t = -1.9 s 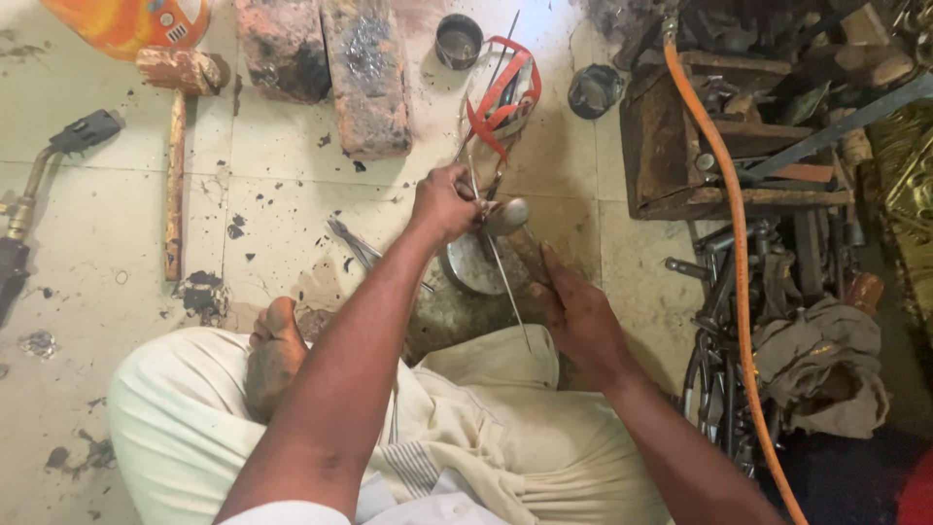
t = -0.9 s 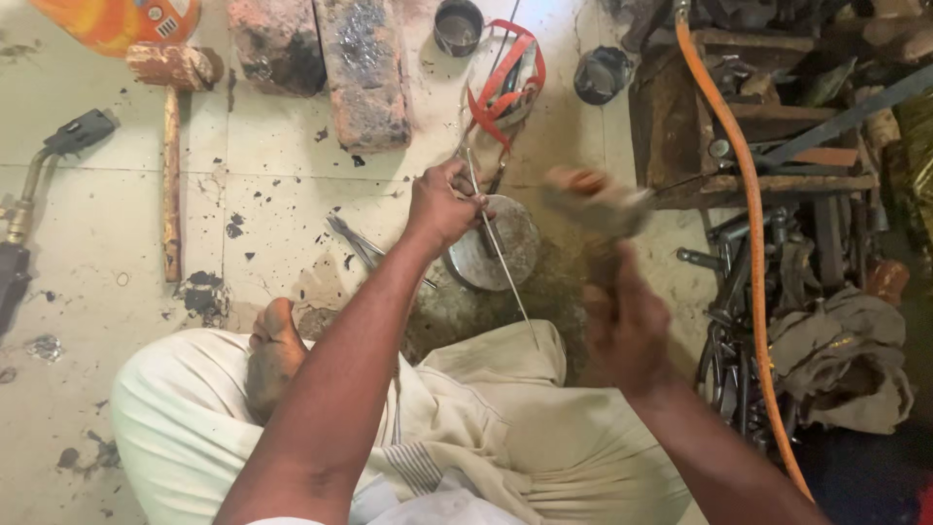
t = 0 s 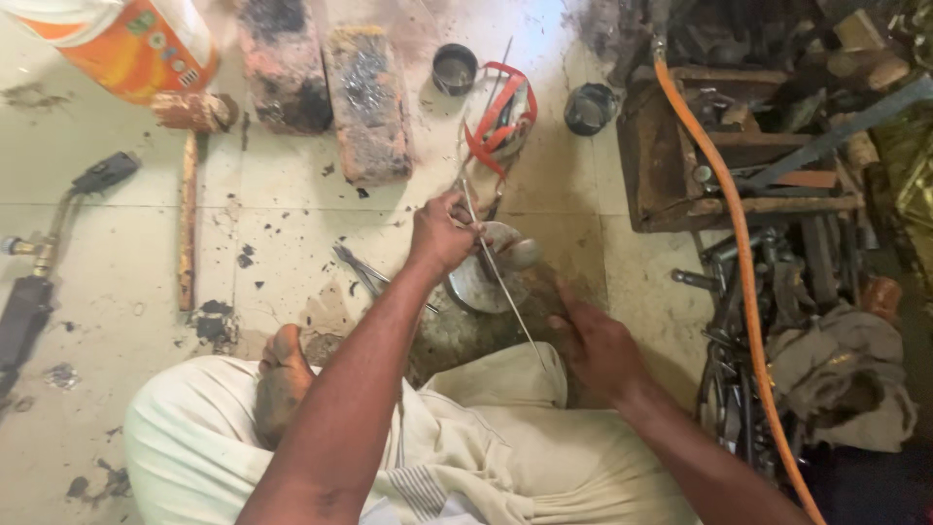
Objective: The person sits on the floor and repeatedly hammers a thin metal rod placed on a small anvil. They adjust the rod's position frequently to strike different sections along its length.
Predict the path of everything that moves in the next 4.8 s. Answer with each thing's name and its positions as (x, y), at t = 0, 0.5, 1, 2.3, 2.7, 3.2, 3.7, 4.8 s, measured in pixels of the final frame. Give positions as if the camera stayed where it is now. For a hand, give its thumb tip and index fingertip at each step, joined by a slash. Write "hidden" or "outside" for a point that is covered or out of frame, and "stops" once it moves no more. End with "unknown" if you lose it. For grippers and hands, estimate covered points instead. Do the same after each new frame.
thin metal rod: (493, 264) (492, 267) (495, 265) (509, 246) (498, 248) (487, 247) (485, 252) (495, 269)
steel-headed hammer with wooden handle: (547, 289) (555, 277) (544, 265) (607, 305) (607, 305) (607, 305) (607, 305) (530, 294)
right hand: (555, 327)/(561, 281) (554, 309)/(569, 260) (549, 291)/(555, 247) (545, 320)/(530, 318) (535, 313)/(523, 303) (532, 310)/(527, 300) (528, 318)/(529, 300) (533, 306)/(537, 262)

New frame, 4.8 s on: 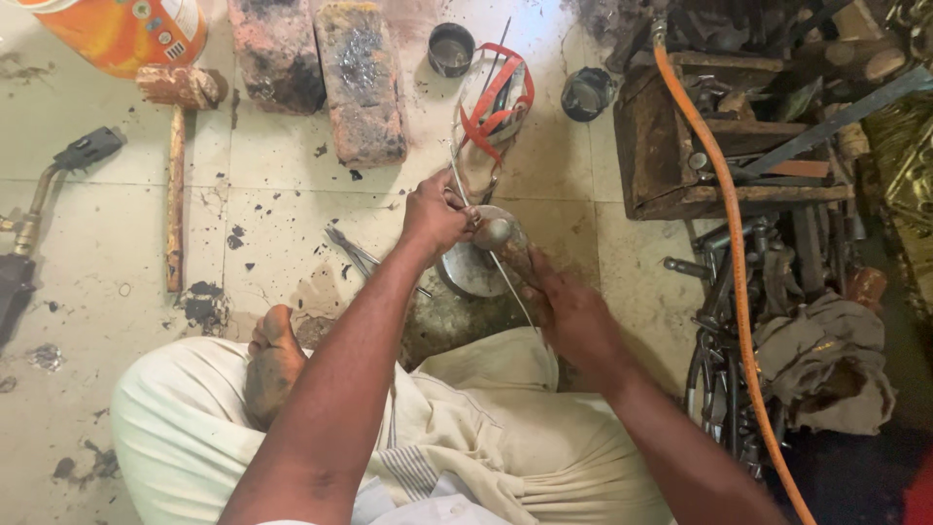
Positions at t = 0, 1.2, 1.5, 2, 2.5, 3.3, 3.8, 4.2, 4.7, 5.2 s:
thin metal rod: (490, 249) (492, 254) (489, 248) (484, 238) (484, 240) (484, 240) (487, 240) (484, 241) (488, 216) (483, 219)
steel-headed hammer with wooden handle: (525, 273) (537, 279) (547, 280) (544, 261) (559, 250) (545, 256) (606, 272) (603, 284) stops
left hand: (473, 213)/(469, 190) (474, 207)/(467, 190) (473, 211)/(469, 189) (474, 206)/(470, 182) (473, 206)/(467, 190) (471, 206)/(464, 189) (475, 206)/(467, 185) (474, 207)/(468, 184) (481, 187)/(477, 182) (482, 201)/(476, 202)
right hand: (528, 285)/(533, 240) (547, 298)/(547, 255) (551, 302)/(556, 259) (546, 289)/(552, 238) (549, 286)/(556, 233) (555, 280)/(553, 242) (593, 276)/(589, 260) (512, 296)/(506, 307) (533, 279)/(519, 280) (518, 271)/(512, 267)

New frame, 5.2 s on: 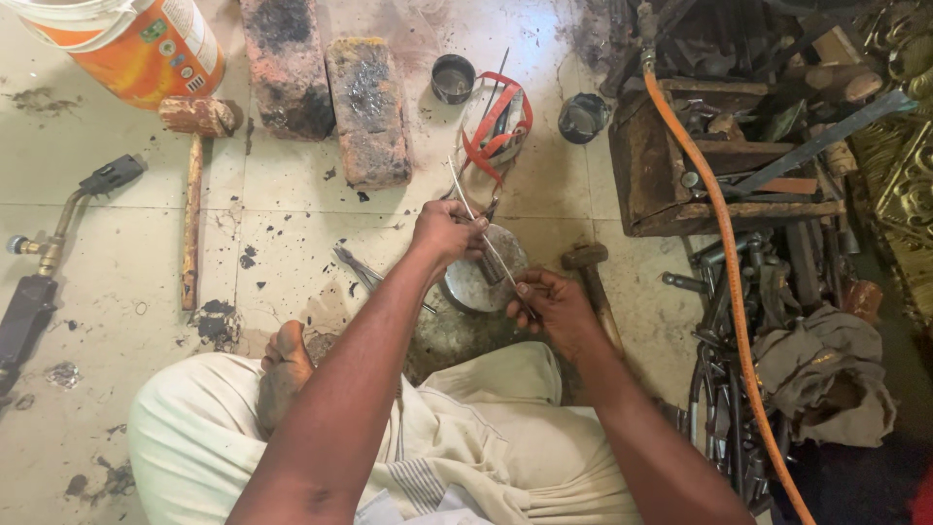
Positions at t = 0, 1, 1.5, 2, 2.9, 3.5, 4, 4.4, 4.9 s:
steel-headed hammer with wooden handle: (599, 298) (599, 298) (596, 294) (524, 283) (541, 267) (533, 298) (552, 293) (559, 287) (526, 279)
right hand: (520, 288)/(514, 285) (518, 301)/(512, 291) (589, 304)/(606, 284) (522, 298)/(527, 256) (542, 285)/(548, 244) (540, 317)/(542, 269) (550, 312)/(557, 267) (553, 308)/(566, 263) (527, 299)/(536, 255)

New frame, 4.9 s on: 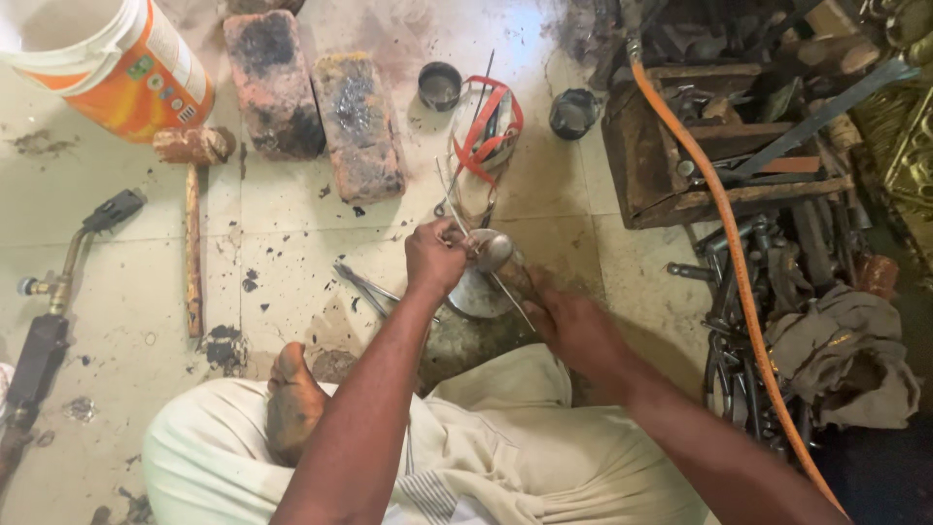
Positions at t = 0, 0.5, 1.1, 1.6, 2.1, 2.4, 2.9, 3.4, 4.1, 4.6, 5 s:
steel-headed hammer with wooden handle: (525, 289) (602, 305) (599, 309) (599, 309) (599, 309) (599, 309) (593, 283) (592, 256) (558, 280) (622, 288) (571, 298)
right hand: (528, 308)/(534, 263) (596, 296)/(589, 298) (537, 306)/(528, 305) (522, 298)/(517, 295) (519, 299)/(516, 292) (527, 304)/(531, 291) (597, 294)/(597, 272) (590, 287)/(599, 246) (573, 303)/(571, 262) (606, 311)/(610, 277) (577, 311)/(569, 277)

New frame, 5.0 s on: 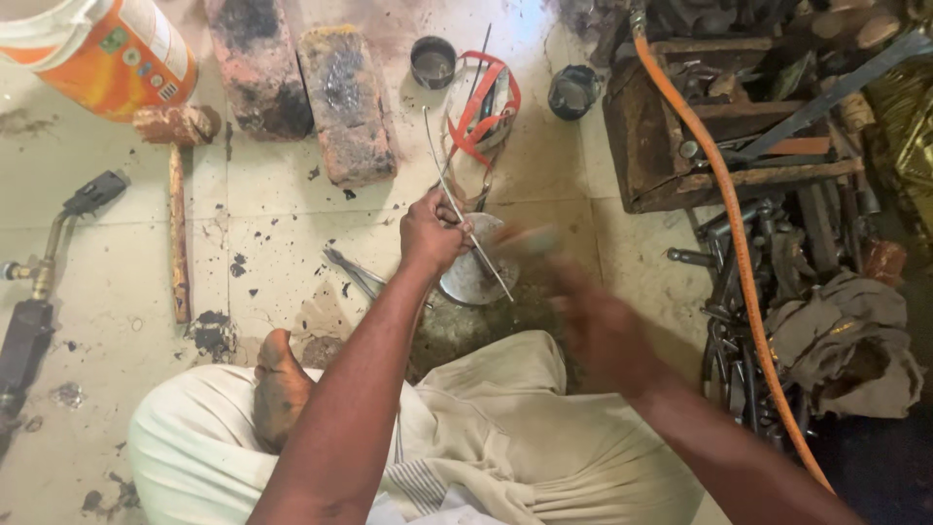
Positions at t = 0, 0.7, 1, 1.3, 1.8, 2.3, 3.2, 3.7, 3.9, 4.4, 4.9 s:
thin metal rod: (456, 211) (458, 209) (459, 209) (457, 210) (460, 209) (460, 208) (442, 203) (457, 182) stops
steel-headed hammer with wooden handle: (558, 283) (561, 260) (550, 256) (571, 254) (594, 290) (594, 290) (594, 290) (592, 286) (582, 267) (611, 259) (533, 286)
left hand: (468, 227)/(460, 212) (470, 224)/(461, 210) (470, 224)/(462, 211) (469, 225)/(459, 212) (473, 226)/(463, 211) (485, 224)/(467, 214) (474, 227)/(453, 215) (481, 222)/(465, 203) (480, 222)/(463, 199) (479, 222)/(461, 202) (482, 216)/(462, 193)
right hand: (564, 297)/(557, 261) (561, 282)/(559, 239) (547, 276)/(553, 240) (573, 265)/(565, 251) (564, 279)/(559, 259) (518, 276)/(514, 268) (497, 283)/(508, 274) (590, 296)/(597, 272) (588, 285)/(590, 255) (591, 284)/(606, 238) (553, 306)/(544, 274)

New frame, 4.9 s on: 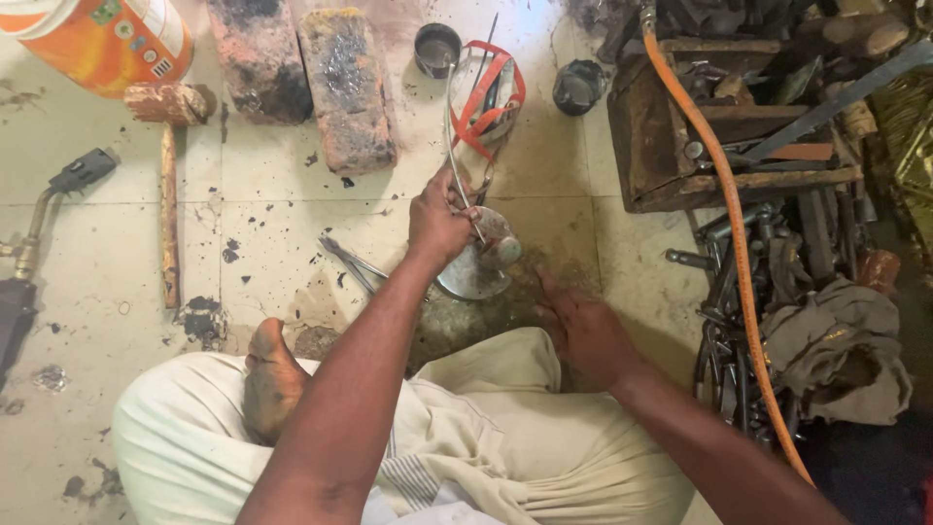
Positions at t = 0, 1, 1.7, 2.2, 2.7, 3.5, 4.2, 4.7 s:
thin metal rod: (455, 175) (453, 172) (449, 171) (447, 170) (434, 167) (439, 160) stops
steel-headed hammer with wooden handle: (531, 281) (579, 270) (554, 257) (563, 257) (595, 306) (536, 267) (589, 245) (536, 272)
left hand: (480, 209)/(461, 184) (475, 209)/(463, 190) (473, 208)/(457, 192) (471, 203)/(458, 188) (454, 189)/(440, 172) (464, 190)/(445, 169) (465, 195)/(443, 171) (462, 187)/(443, 169)
right hand: (550, 303)/(543, 270) (568, 300)/(582, 254) (553, 280)/(561, 232) (554, 270)/(558, 240) (591, 315)/(586, 297) (537, 282)/(545, 237) (572, 279)/(589, 233) (544, 302)/(545, 254)

